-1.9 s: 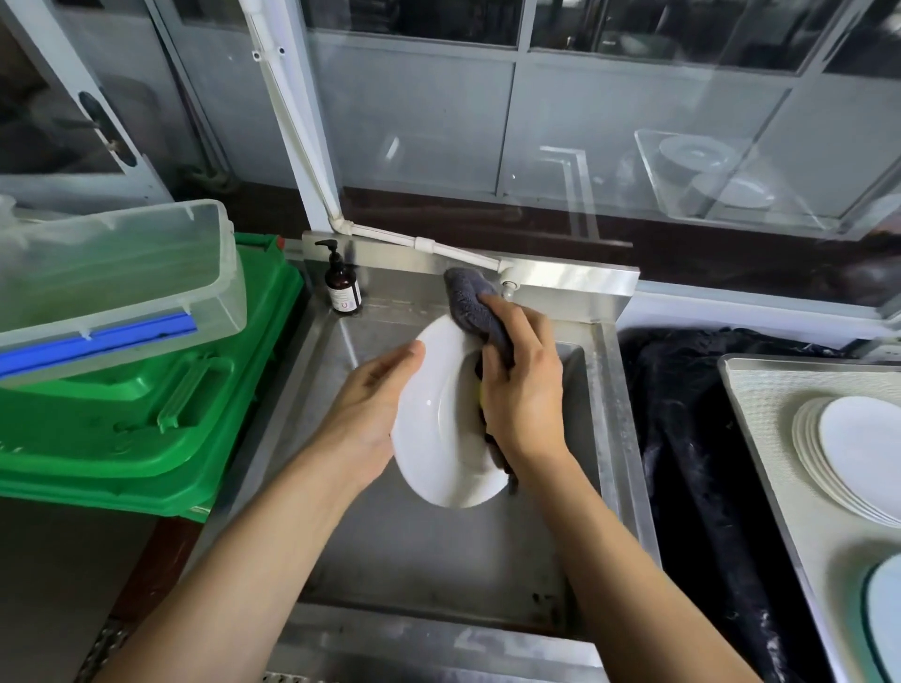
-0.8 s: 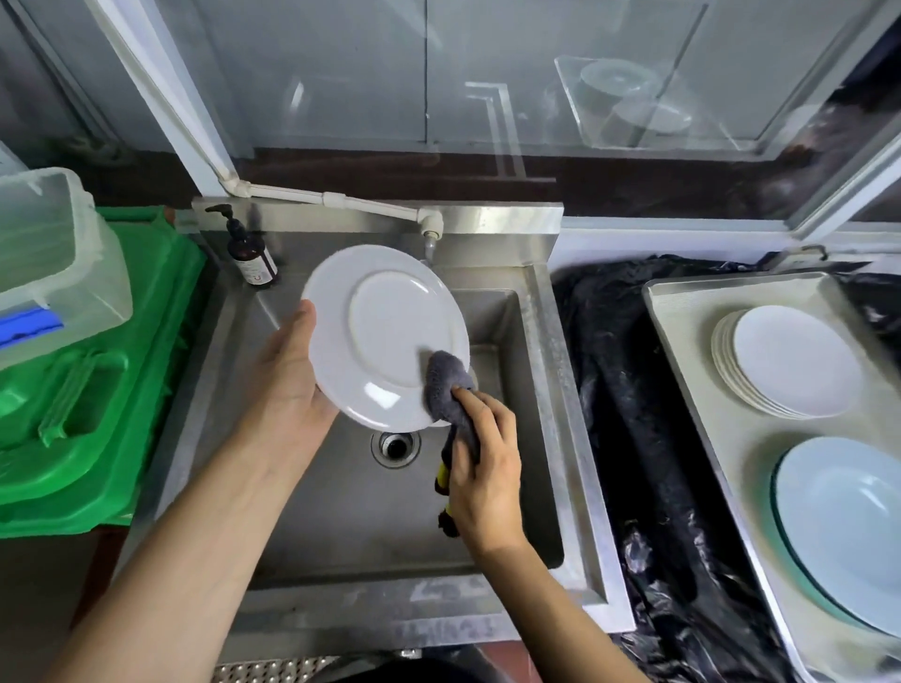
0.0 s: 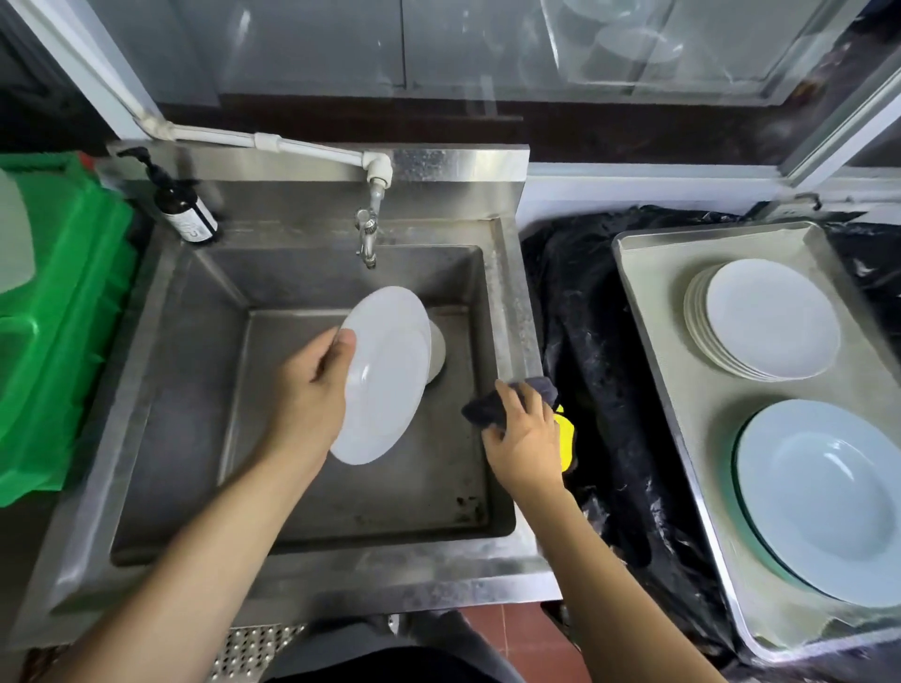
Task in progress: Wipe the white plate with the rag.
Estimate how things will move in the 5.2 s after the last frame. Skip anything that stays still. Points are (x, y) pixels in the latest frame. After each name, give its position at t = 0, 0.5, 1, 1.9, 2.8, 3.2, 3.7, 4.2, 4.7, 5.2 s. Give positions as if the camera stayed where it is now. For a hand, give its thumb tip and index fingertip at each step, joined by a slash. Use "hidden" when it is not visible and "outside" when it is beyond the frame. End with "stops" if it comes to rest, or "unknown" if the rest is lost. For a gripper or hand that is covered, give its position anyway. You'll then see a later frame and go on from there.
white plate: (380, 375) (421, 363) (355, 385) (502, 355) (750, 352) (765, 326) (761, 320) (771, 315) stops
gray and yellow rag: (518, 406) (538, 411) stops
left hand: (348, 332)/(372, 340) (415, 386)/(436, 356) (354, 422)/(363, 386) (424, 321)/(432, 291) (744, 318)/(752, 303) (755, 295)/(765, 282) (767, 299)/(759, 287) (741, 319)/(769, 307) (603, 359)/(633, 345) (382, 407)/(407, 395)
right hand: (491, 418)/(498, 379) (457, 341)/(443, 372) (433, 396)/(414, 392) (603, 375)/(599, 363) (871, 367)/(856, 352) (869, 338)/(865, 330) (856, 335)/(852, 328) (812, 342)/(805, 320) (673, 362)/(661, 341) (465, 410)/(454, 390)

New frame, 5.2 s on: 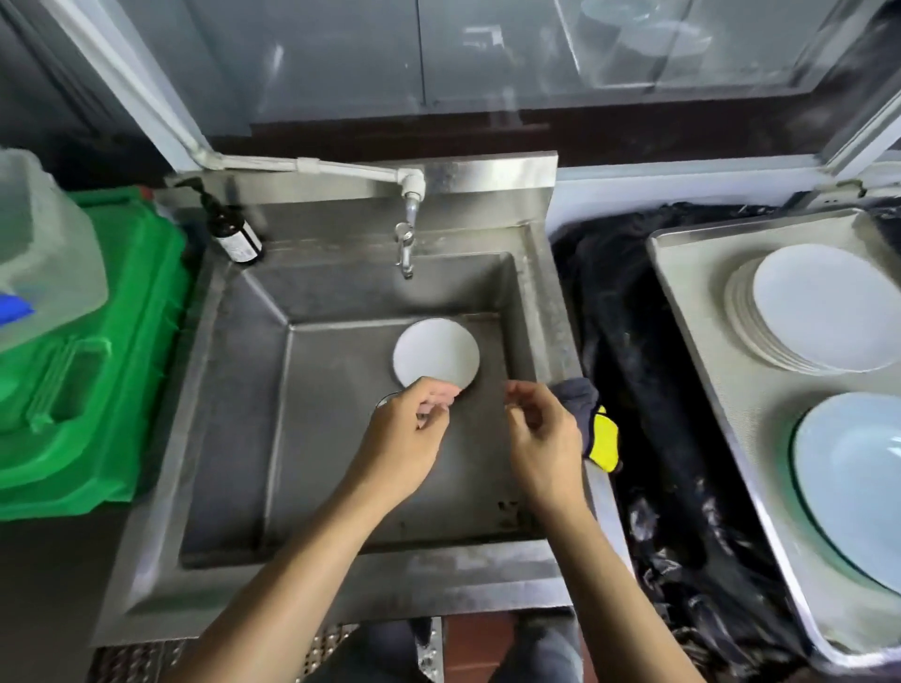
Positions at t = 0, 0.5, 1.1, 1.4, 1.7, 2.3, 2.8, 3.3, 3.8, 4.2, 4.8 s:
white plate: (435, 355) (435, 355) (435, 355) (434, 358) (436, 358) (416, 367) (395, 414) (388, 416) (400, 395) (409, 409) (419, 395)
gray and yellow rag: (584, 420) (584, 420) (584, 420) (584, 420) (584, 420) (584, 420) (584, 420) (584, 420) (584, 420) (543, 410) (487, 315)
left hand: (430, 410)/(455, 398) (366, 438)/(382, 426) (390, 389)/(398, 375) (402, 376)/(396, 360) (404, 376)/(399, 364) (384, 393)/(380, 376) (366, 454)/(366, 446) (336, 424)/(347, 420) (339, 388)/(357, 389) (336, 380)/(351, 391) (336, 347)/(356, 353)
right hand: (510, 411)/(499, 392) (447, 442)/(436, 424) (464, 380)/(465, 367) (474, 372)/(476, 366) (473, 375)/(475, 366) (458, 379)/(462, 367) (427, 398)/(433, 394) (428, 427)/(441, 416) (475, 421)/(477, 412) (535, 435)/(538, 397) (485, 323)/(503, 296)

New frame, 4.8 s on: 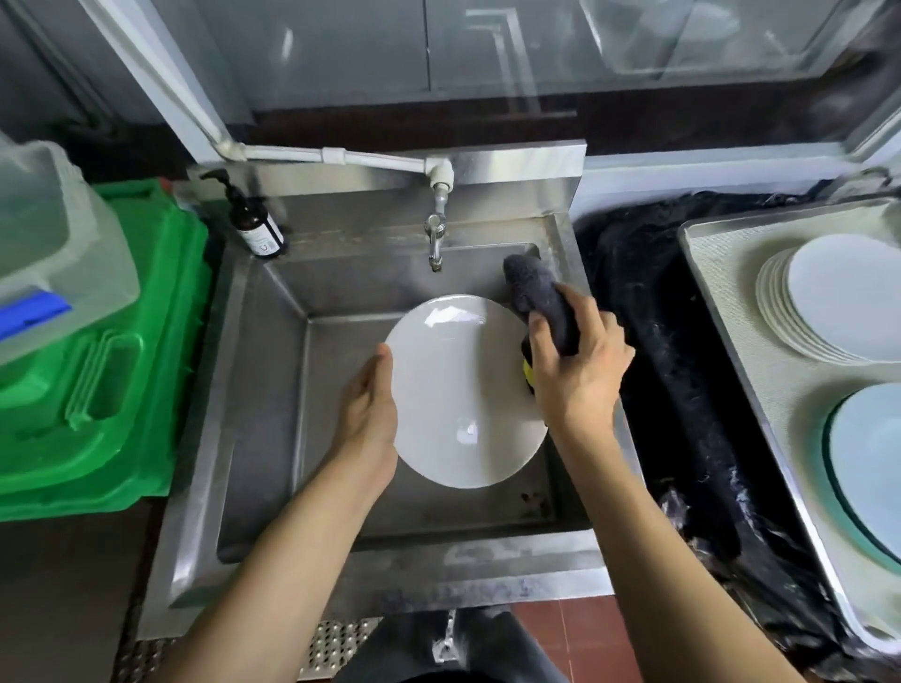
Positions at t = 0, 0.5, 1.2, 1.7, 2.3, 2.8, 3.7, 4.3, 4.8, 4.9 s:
white plate: (466, 390) (454, 373) (434, 368) (431, 345) (430, 335) (428, 338) (423, 326) (417, 339) (408, 335) (399, 329)
gray and yellow rag: (541, 310) (431, 332) (477, 306) (476, 308) (404, 339) (421, 341) (397, 345) (391, 348) (464, 249) (469, 248)
left hand: (385, 343)/(404, 348) (377, 316)/(412, 327) (365, 303)/(386, 319) (343, 282)/(362, 295) (342, 273)/(368, 305) (345, 275)/(369, 303) (336, 271)/(359, 297) (329, 284)/(365, 312) (313, 265)/(340, 288) (304, 258)/(333, 288)
right hand: (537, 317)/(554, 290) (412, 351)/(420, 303) (455, 326)/(472, 287) (452, 335)/(476, 293) (390, 371)/(401, 323) (406, 380)/(410, 334) (381, 377)/(374, 334) (373, 383)/(367, 341) (452, 271)/(452, 233) (472, 283)/(474, 246)

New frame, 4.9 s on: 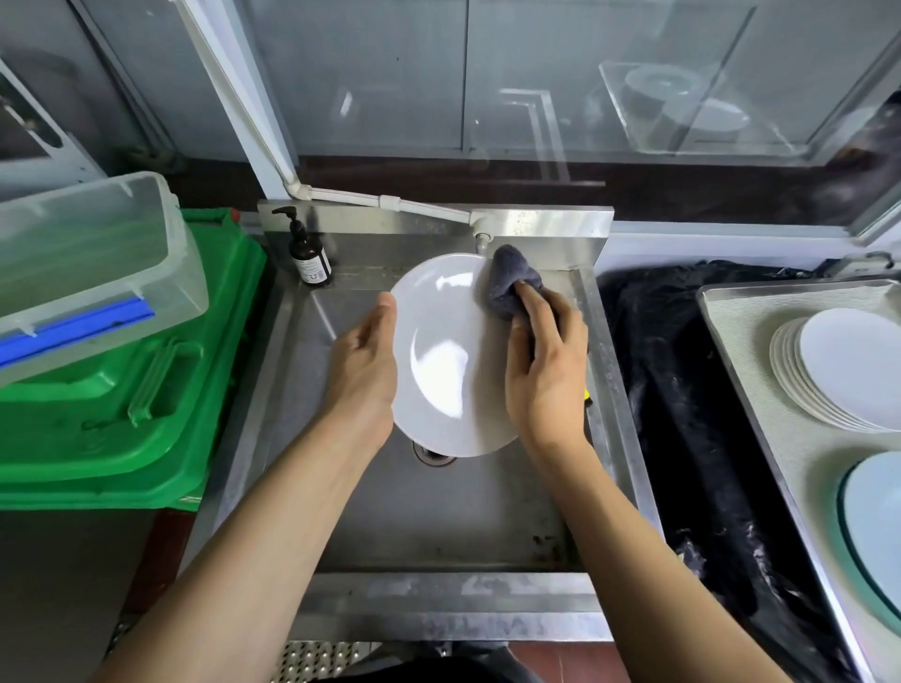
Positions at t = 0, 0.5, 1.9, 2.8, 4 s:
white plate: (459, 355) (456, 334) (465, 342) (449, 363) (456, 333)
gray and yellow rag: (517, 292) (440, 393) (540, 453) (508, 310) (533, 353)
left hand: (387, 288)/(408, 315) (376, 276)/(392, 296) (381, 293)/(403, 301) (428, 290)/(445, 285) (396, 272)/(404, 274)
right hand: (523, 321)/(526, 290) (439, 432)/(446, 390) (541, 365)/(535, 353) (508, 328)/(513, 272) (537, 352)/(544, 320)

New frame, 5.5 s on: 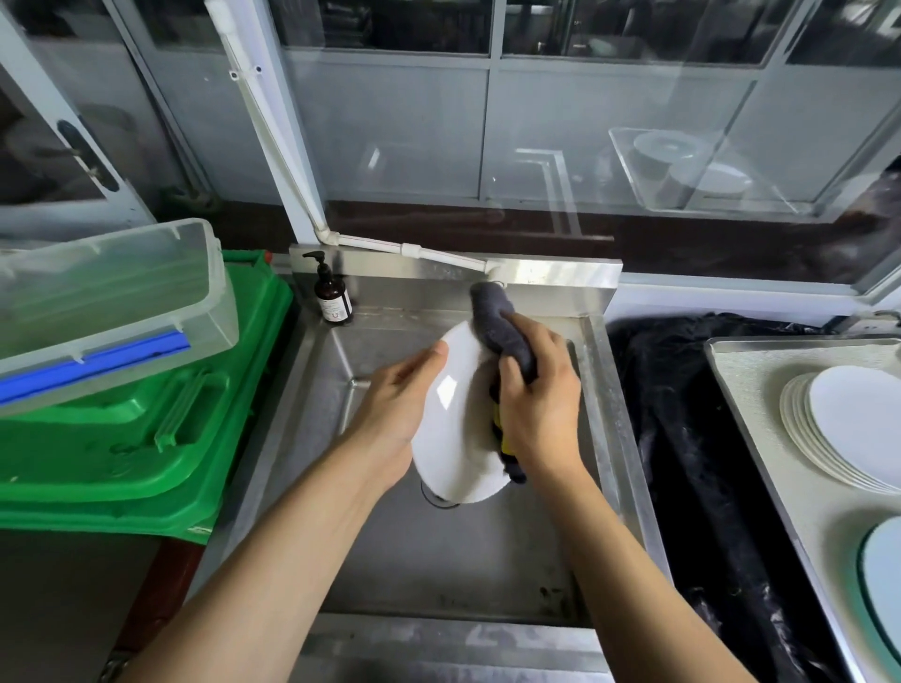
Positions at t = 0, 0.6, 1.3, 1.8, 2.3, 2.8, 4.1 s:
white plate: (460, 411) (473, 375) (463, 406) (466, 358) (471, 395) (501, 468) (544, 460)
gray and yellow rag: (501, 345) (448, 392) (476, 324) (515, 433) (476, 445) (622, 509) (631, 541)
left hand: (446, 347)/(462, 351) (422, 331)/(440, 347) (436, 341)/(440, 347) (408, 316)/(418, 314) (429, 353)/(437, 367) (469, 415)/(462, 417) (529, 452)/(524, 435)
right hand: (504, 363)/(497, 318) (463, 424)/(458, 374) (492, 350)/(482, 301) (523, 441)/(530, 401) (502, 485)/(495, 442) (626, 536)/(616, 500) (631, 487)/(616, 471)

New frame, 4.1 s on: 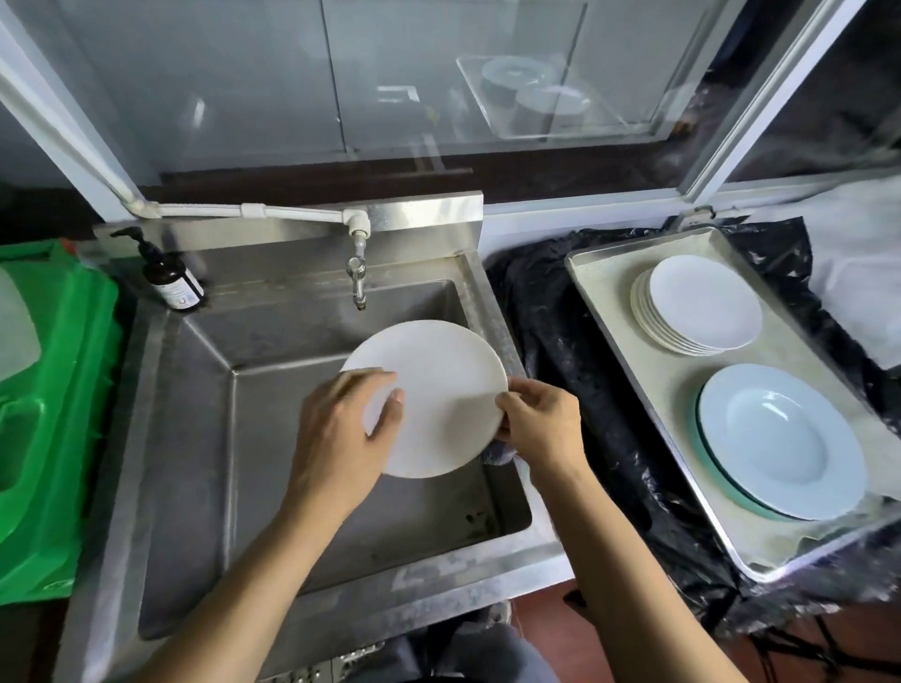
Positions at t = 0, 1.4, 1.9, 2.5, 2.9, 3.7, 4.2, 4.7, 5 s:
white plate: (424, 399) (693, 320) (705, 301) (706, 303) (706, 303) (706, 303) hidden hidden hidden
left hand: (399, 394)/(395, 379) (657, 307)/(663, 303) (674, 291)/(681, 288) (678, 307)/(681, 299) (637, 339)/(658, 327) (388, 432)/(408, 418) (344, 464)/(357, 450) (352, 406)/(355, 395) (359, 395)/(352, 384)
right hand: (506, 402)/(488, 391) (765, 327)/(756, 313) (775, 306)/(760, 296) (761, 311)/(751, 297) (699, 334)/(686, 318) (459, 415)/(447, 402) (421, 455)/(410, 444) (429, 401)/(428, 395) (427, 393)/(418, 388)

